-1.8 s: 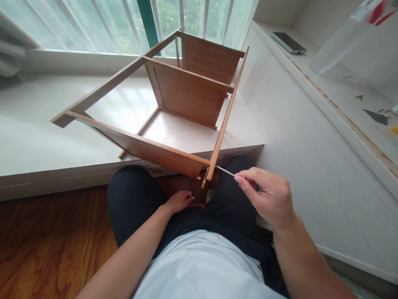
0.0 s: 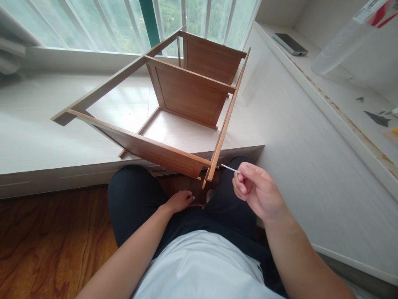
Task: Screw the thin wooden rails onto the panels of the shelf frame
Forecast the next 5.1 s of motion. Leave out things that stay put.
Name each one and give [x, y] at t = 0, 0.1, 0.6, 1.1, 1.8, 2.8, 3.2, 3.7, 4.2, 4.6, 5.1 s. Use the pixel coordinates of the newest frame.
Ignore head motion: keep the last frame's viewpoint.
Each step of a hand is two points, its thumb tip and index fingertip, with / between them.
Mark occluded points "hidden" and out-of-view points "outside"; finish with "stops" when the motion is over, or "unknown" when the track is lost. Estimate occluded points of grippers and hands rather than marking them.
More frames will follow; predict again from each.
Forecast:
right hand: [240, 166]/[242, 180] [239, 169]/[239, 180] [242, 174]/[237, 176] [241, 176]/[237, 177] [239, 182]/[233, 182] [234, 169]/[243, 185] [234, 177]/[235, 181] [237, 179]/[236, 180] [237, 179]/[234, 181] stops

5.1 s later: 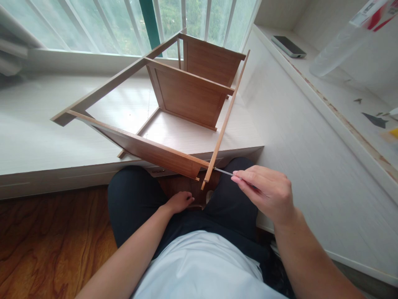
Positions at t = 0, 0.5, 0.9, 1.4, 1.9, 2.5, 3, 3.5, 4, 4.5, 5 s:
right hand: [237, 180]/[232, 179] [237, 180]/[233, 180] [237, 181]/[231, 179] [234, 180]/[231, 174] [228, 180]/[230, 175] [227, 183]/[226, 175] [230, 178]/[225, 177] [229, 170]/[230, 186] [231, 168]/[234, 185] [231, 177]/[225, 179] [230, 178]/[224, 176]

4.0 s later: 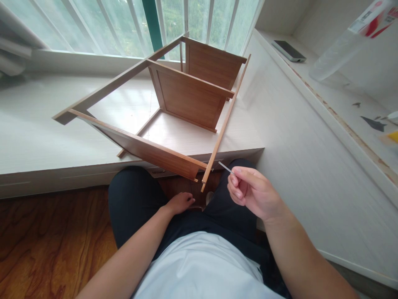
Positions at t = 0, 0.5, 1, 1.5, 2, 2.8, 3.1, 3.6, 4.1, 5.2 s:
small metal screwdriver: [231, 171] [227, 174] [227, 174] [227, 177] [226, 176] [228, 175] [225, 176] stops
right hand: [233, 169]/[236, 187] [232, 179]/[227, 180] [232, 179]/[226, 177] [229, 182]/[225, 179] [228, 171]/[224, 184] [231, 171]/[225, 187] [230, 181]/[224, 182] [231, 179]/[224, 179] [230, 180]/[223, 176] [225, 172]/[223, 185]

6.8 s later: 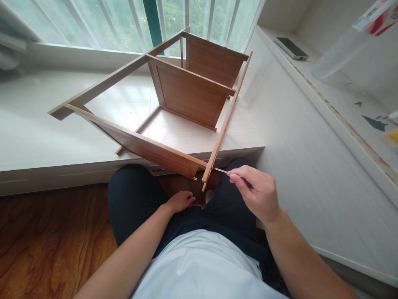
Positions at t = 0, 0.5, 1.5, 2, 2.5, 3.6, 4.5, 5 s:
right hand: [233, 177]/[228, 179] [230, 180]/[223, 176] [227, 169]/[235, 186] [234, 166]/[235, 186] [230, 178]/[224, 180] [227, 179]/[222, 172] [227, 165]/[223, 186] [230, 177]/[225, 179]

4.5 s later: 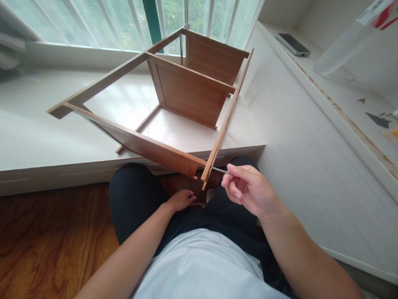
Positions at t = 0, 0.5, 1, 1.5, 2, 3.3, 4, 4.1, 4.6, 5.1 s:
left hand: [196, 197]/[192, 203] [196, 197]/[192, 203] [196, 197]/[192, 203] [196, 197]/[193, 203] [196, 197]/[192, 203] [196, 197]/[192, 203] [196, 197]/[192, 203] [197, 196]/[192, 203] [197, 187]/[202, 177] [193, 178]/[200, 179]
right hand: [228, 164]/[223, 185] [230, 175]/[226, 178] [227, 178]/[221, 173] [225, 178]/[221, 169] [225, 178]/[227, 170] [224, 179]/[226, 170] [225, 179]/[226, 171] [224, 179]/[226, 171] [223, 181]/[224, 174] [224, 176]/[223, 168]

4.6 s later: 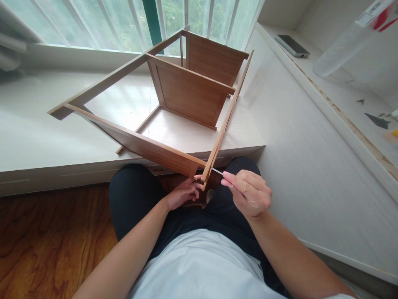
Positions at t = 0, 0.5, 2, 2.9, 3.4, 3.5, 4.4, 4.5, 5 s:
left hand: [197, 188]/[202, 178] [193, 179]/[200, 179] stops
right hand: [223, 182]/[224, 175] [224, 176]/[223, 169] [229, 165]/[227, 187] [224, 179]/[221, 172] [223, 177]/[219, 181] [224, 172]/[220, 183] [224, 174]/[219, 191] [224, 179]/[218, 184] [224, 180]/[218, 177]

